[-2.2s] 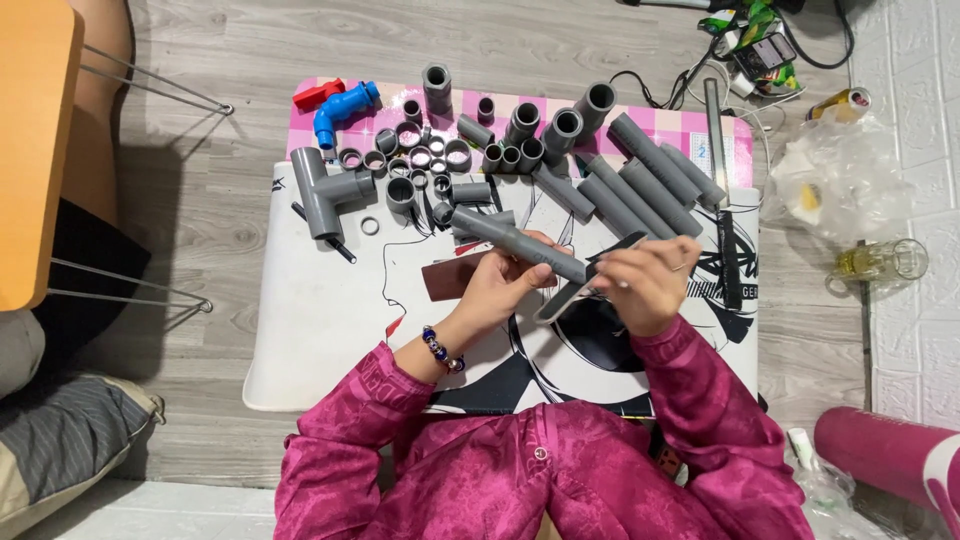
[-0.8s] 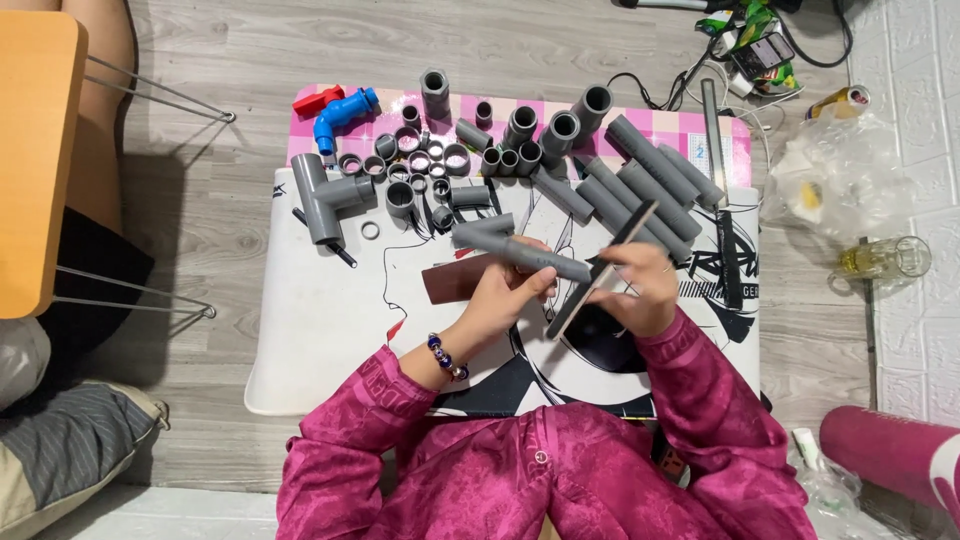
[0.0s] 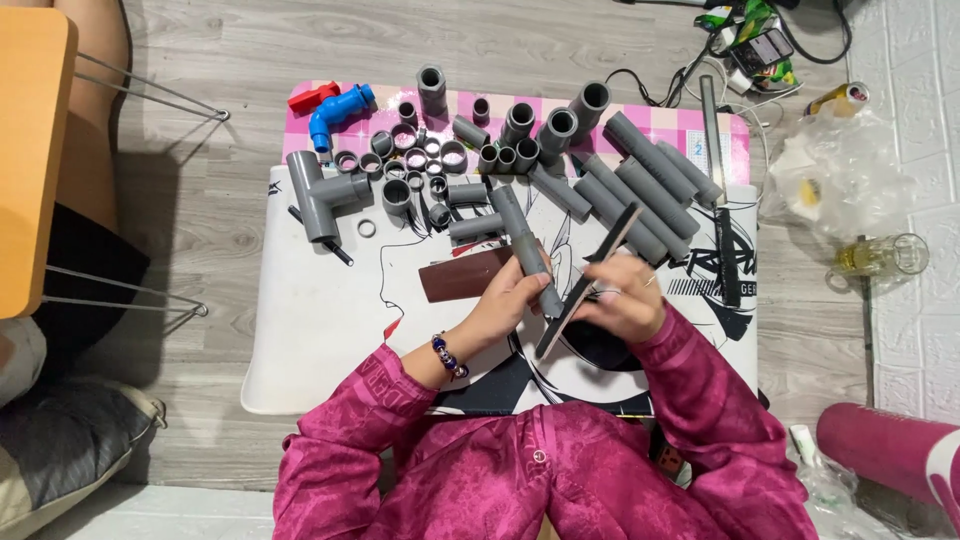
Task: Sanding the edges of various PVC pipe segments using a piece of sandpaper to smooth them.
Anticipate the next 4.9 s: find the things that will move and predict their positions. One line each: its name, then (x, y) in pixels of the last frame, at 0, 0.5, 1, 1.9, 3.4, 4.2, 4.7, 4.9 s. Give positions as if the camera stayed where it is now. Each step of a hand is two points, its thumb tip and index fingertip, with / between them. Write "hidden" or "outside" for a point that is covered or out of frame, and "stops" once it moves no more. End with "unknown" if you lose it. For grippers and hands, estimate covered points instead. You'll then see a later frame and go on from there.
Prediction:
gray PVC pipe with ring: (526, 251) (526, 250) (518, 243) (519, 242) (502, 232) (518, 257) (512, 239) (523, 237)
long black sanding file: (588, 280) (597, 273) (634, 261) (637, 262) (617, 264) (590, 273) (694, 240) (617, 267)
left hand: (546, 275)/(548, 274) (546, 278)/(549, 271) (541, 263)/(542, 262) (548, 266)/(543, 261) (524, 247)/(531, 238) (549, 273)/(548, 254) (540, 259)/(527, 220) (543, 263)/(520, 205)
right hand: (573, 311)/(598, 297) (575, 299)/(602, 288) (609, 282)/(612, 266) (624, 257)/(654, 242) (593, 269)/(597, 263) (585, 270)/(591, 265) (704, 219)/(706, 223) (598, 286)/(607, 267)

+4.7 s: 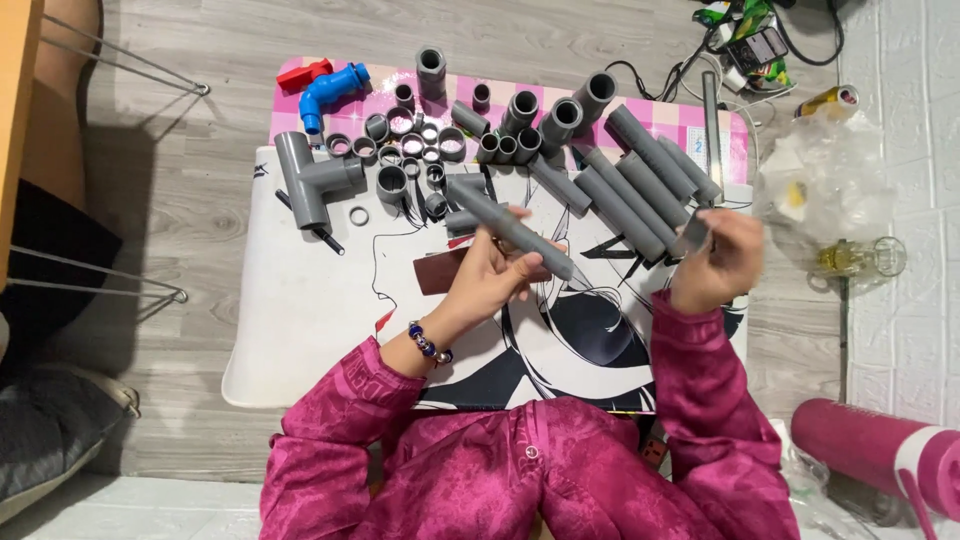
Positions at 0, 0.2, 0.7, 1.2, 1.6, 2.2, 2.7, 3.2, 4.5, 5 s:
gray PVC pipe with ring: (510, 229) (521, 227) (526, 235) (527, 234) (528, 238) (530, 239) (516, 229) (520, 238) (497, 214) (502, 215)
long black sanding file: (694, 235) (615, 260) (633, 251) (600, 274) (618, 258) (616, 256) (666, 241) (607, 257) (642, 243) (589, 258)
left hand: (538, 251)/(526, 210) (541, 255)/(518, 194) (547, 265)/(513, 208) (546, 263)/(510, 205) (549, 265)/(518, 212) (547, 265)/(518, 211) (540, 254)/(515, 203) (549, 268)/(532, 220) (519, 233)/(504, 185) (522, 238)/(498, 181)
right hand: (706, 214)/(707, 219) (595, 279)/(605, 261) (606, 271)/(618, 256) (574, 294)/(583, 287) (599, 280)/(603, 267) (589, 276)/(602, 263) (668, 255)/(676, 226) (611, 253)/(615, 250) (633, 246)/(645, 227) (579, 269)/(578, 257)

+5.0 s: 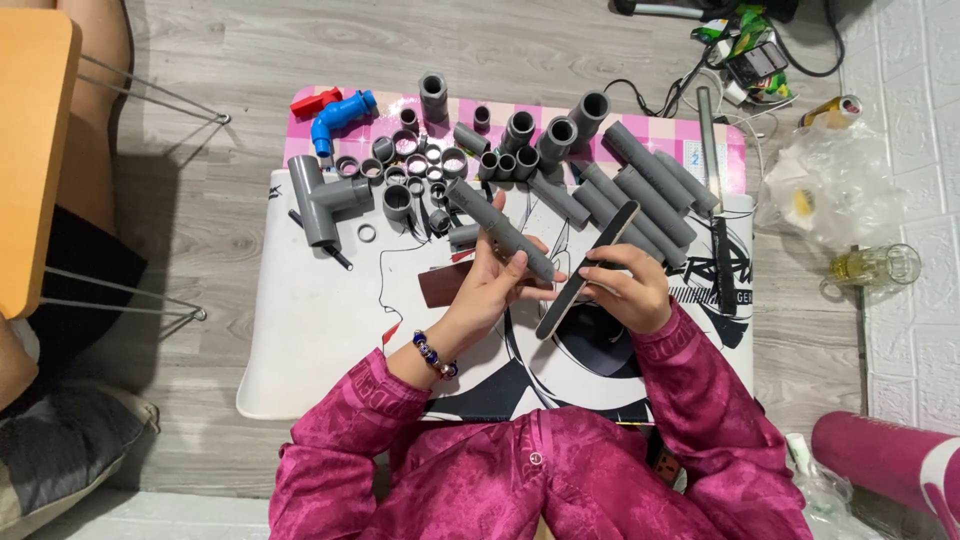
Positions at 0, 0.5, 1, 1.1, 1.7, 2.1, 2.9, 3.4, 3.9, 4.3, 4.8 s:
gray PVC pipe with ring: (502, 229) (501, 228) (504, 229) (507, 231) (508, 240) (524, 244) stops
long black sanding file: (588, 270) (588, 273) (588, 275) (589, 276) (608, 262) (582, 278) (564, 292) (606, 265) (600, 267) (586, 273) (596, 268)
left hand: (522, 251)/(499, 197) (519, 247)/(503, 204) (520, 247)/(507, 210) (518, 248)/(509, 214) (522, 255)/(528, 246) (533, 266)/(541, 259) (541, 267)/(545, 266) (549, 275)/(536, 227) (547, 272)/(520, 220) (545, 269)/(518, 214) (542, 270)/(515, 222)
right hand: (578, 281)/(577, 269) (579, 284)/(579, 271) (579, 289)/(581, 275) (579, 289)/(581, 275) (593, 277)/(601, 258) (561, 298)/(575, 277) (548, 313)/(556, 299) (588, 287)/(594, 263) (583, 291)/(590, 265) (569, 297)/(575, 277) (576, 289)/(585, 270)

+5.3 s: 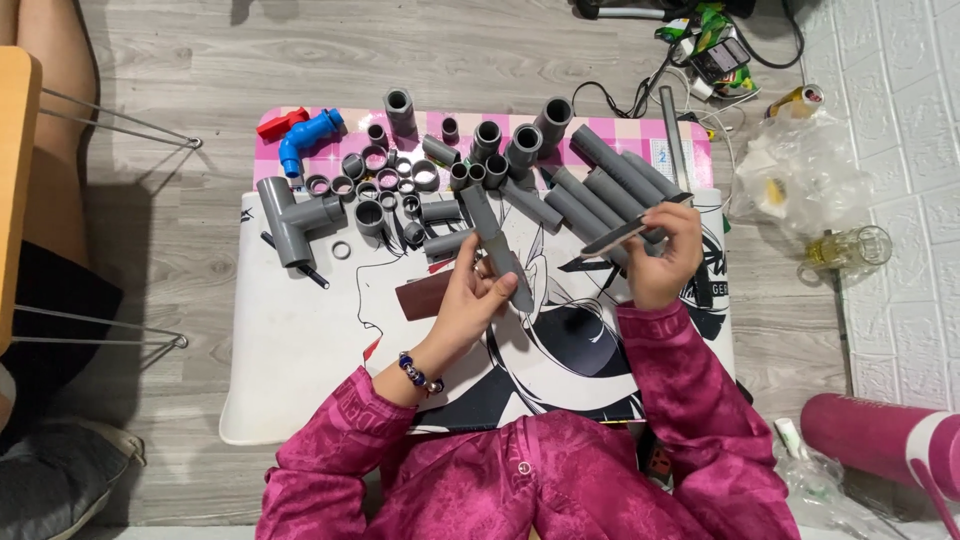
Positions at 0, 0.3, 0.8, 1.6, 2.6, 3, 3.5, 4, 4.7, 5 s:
gray PVC pipe with ring: (497, 247) (490, 247) (482, 244) (477, 239) (505, 262) (500, 259) stops
long black sanding file: (636, 224) (599, 246) (588, 254) (580, 261) (562, 284) (569, 277) (577, 268) (551, 290) (604, 253) (572, 269)
left hand: (509, 276)/(483, 229) (504, 262)/(485, 217) (493, 256)/(473, 215) (483, 252)/(464, 212) (530, 297)/(517, 240) (526, 287)/(514, 243) (523, 280)/(510, 247) (523, 277)/(509, 247) (512, 267)/(503, 237) (519, 276)/(507, 236)
right hand: (616, 233)/(641, 219) (578, 262)/(597, 241) (567, 271)/(585, 247) (564, 276)/(578, 254) (543, 315)/(554, 288) (547, 306)/(558, 279) (552, 301)/(566, 271) (528, 321)/(539, 299) (575, 279)/(596, 251) (551, 297)/(563, 271)

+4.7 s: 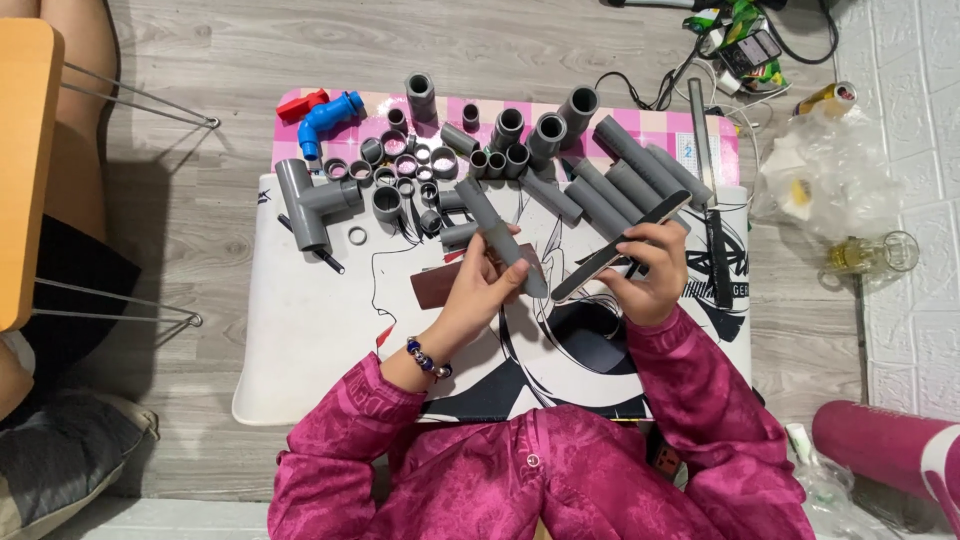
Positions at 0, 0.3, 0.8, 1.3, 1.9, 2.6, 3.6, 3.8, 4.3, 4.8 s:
gray PVC pipe with ring: (502, 240) (509, 244) (509, 249) (512, 250) (512, 246) (497, 237) (540, 238) (526, 230) (533, 228) (518, 224)
long black sanding file: (621, 246) (588, 262) (602, 255) (603, 258) (570, 277) (599, 249) (598, 260) (685, 229) (637, 242) (631, 245)
left hand: (526, 258)/(518, 227) (533, 267)/(522, 227) (537, 268)/(524, 232) (539, 271)/(526, 234) (536, 267)/(524, 231) (513, 265)/(505, 226) (531, 268)/(521, 230) (518, 255)/(515, 221) (512, 252)/(523, 216) (503, 248)/(528, 225)
right hand: (591, 272)/(613, 244) (566, 289)/(578, 263) (580, 279)/(590, 258) (575, 284)/(587, 259) (548, 304)/(556, 285) (578, 263)/(589, 248) (574, 275)/(580, 267) (674, 233)/(691, 220) (614, 255)/(633, 236) (610, 256)/(625, 240)

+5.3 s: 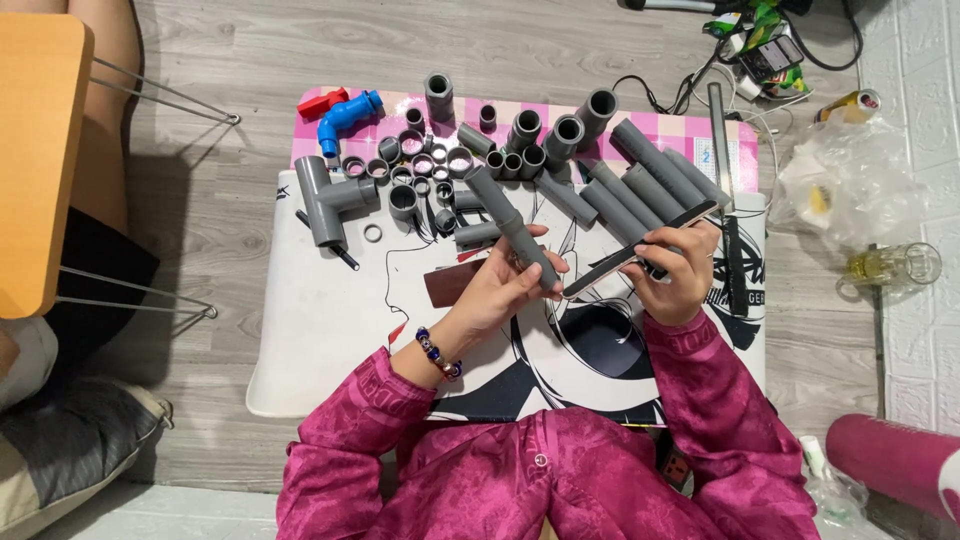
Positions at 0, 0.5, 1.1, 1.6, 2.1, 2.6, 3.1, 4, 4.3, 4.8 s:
gray PVC pipe with ring: (513, 229) (524, 227) (517, 223) (494, 217) (525, 230) (530, 243) (532, 242) (527, 238) (526, 235) (534, 244)
long black sanding file: (641, 247) (633, 246) (580, 292) (590, 285) (588, 302) (606, 276) (598, 283) (610, 273) (652, 255) (600, 299)
left hand: (536, 263)/(542, 226) (539, 265)/(543, 226) (534, 253)/(538, 221) (517, 243)/(519, 209) (543, 264)/(539, 252) (560, 275)/(547, 263) (558, 275)/(550, 258) (552, 269)/(548, 264) (558, 268)/(551, 261) (560, 276)/(554, 274)
right hand: (619, 261)/(634, 243) (613, 259)/(627, 242) (568, 293)/(582, 268) (593, 283)/(593, 273) (577, 306)/(581, 291) (576, 288)/(582, 266) (574, 287)/(584, 271) (580, 288)/(600, 266) (606, 269)/(624, 261) (573, 323)/(584, 292)

